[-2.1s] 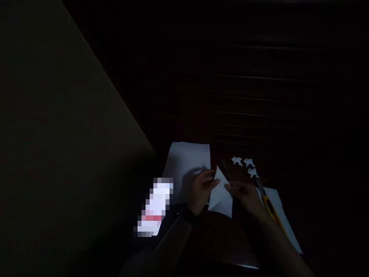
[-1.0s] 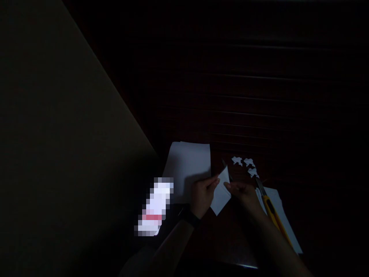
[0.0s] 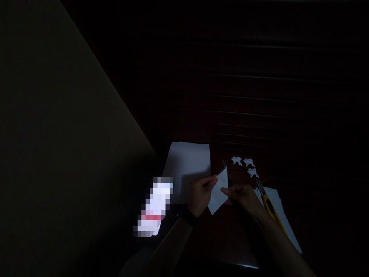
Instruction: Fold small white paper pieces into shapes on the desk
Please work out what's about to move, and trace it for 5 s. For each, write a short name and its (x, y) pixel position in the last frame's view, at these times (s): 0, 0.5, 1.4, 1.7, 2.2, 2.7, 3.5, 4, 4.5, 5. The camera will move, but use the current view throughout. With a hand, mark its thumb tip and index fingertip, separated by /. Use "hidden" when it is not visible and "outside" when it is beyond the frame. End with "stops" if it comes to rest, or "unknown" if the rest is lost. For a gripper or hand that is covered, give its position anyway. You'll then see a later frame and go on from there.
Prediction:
small creased white paper: (219, 192) (221, 198) (222, 198) (223, 199) (224, 198) (225, 203) (226, 206) (226, 208) (224, 206) (220, 211)
left hand: (217, 180)/(218, 176) (221, 184)/(223, 181) (223, 186)/(225, 183) (223, 185)/(226, 183) (223, 186)/(229, 184) (226, 189)/(230, 185) (228, 192)/(230, 189) (229, 192)/(230, 190) (224, 186)/(224, 191) (220, 182)/(217, 190)
right hand: (224, 189)/(225, 196) (229, 189)/(226, 190) (233, 189)/(232, 195) (233, 188)/(234, 198) (233, 185)/(235, 194) (235, 185)/(240, 192) (239, 181)/(242, 192) (236, 181)/(238, 191) (228, 188)/(233, 197) (223, 192)/(230, 204)

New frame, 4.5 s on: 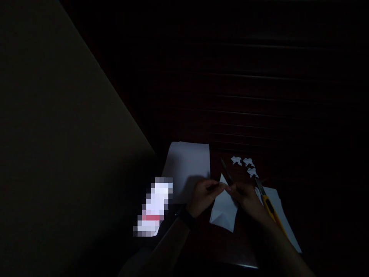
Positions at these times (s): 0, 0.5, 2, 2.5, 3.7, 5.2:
small creased white paper: (224, 206) (219, 211) (218, 206) (217, 207) (216, 204) (216, 191)
left hand: (224, 186)/(224, 191) (219, 182)/(217, 190) (221, 184)/(221, 187) (217, 179)/(220, 184) (216, 180)/(216, 187) (212, 178)/(214, 185)
right hand: (227, 188)/(233, 197) (222, 192)/(230, 204) (222, 194)/(229, 204) (222, 195)/(228, 205) (224, 192)/(226, 202) (227, 187)/(224, 189)

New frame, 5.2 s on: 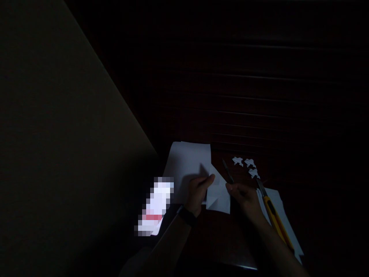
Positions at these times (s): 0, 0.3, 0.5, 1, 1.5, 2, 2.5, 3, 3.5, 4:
small creased white paper: (217, 192) (217, 193) (221, 189) (221, 195) (221, 197) (217, 206) (216, 210) (219, 210) (219, 222) (214, 254)
left hand: (214, 178)/(215, 185) (218, 180)/(220, 188) (224, 185)/(226, 183) (219, 189)/(221, 191) (218, 189)/(223, 186) (218, 194)/(223, 189) (225, 205)/(226, 199) (223, 186)/(223, 192) (228, 205)/(223, 209) (225, 251)/(227, 230)
right hand: (229, 188)/(225, 189) (226, 191)/(224, 178) (231, 185)/(226, 183) (237, 186)/(229, 182) (238, 192)/(232, 182) (241, 195)/(237, 193) (237, 195)/(233, 194) (232, 189)/(229, 185) (240, 203)/(231, 195) (245, 242)/(233, 234)

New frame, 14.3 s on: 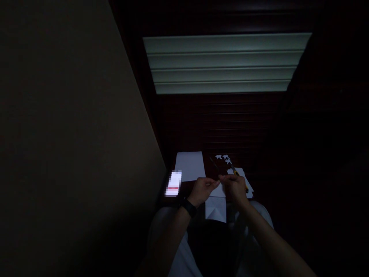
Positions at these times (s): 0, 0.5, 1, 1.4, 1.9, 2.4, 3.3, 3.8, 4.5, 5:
small creased white paper: (216, 204) (220, 202) (228, 189) (216, 193) (209, 183) (205, 165) (208, 166) (210, 168) (210, 163) (208, 165)
left hand: (219, 182)/(219, 188) (217, 185)/(215, 194) (203, 184)/(204, 191) (216, 179)/(217, 183) (209, 172)/(209, 177) (201, 159)/(203, 159) (205, 158)/(206, 160) (206, 162)/(208, 163) (207, 160)/(208, 162) (206, 161)/(206, 166)
right hand: (221, 176)/(222, 182) (225, 174)/(226, 179) (237, 166)/(237, 171) (222, 172)/(222, 175) (228, 156)/(229, 159) (207, 165)/(209, 159) (211, 162)/(212, 164) (210, 164)/(209, 164) (213, 158)/(210, 161) (213, 158)/(213, 159)

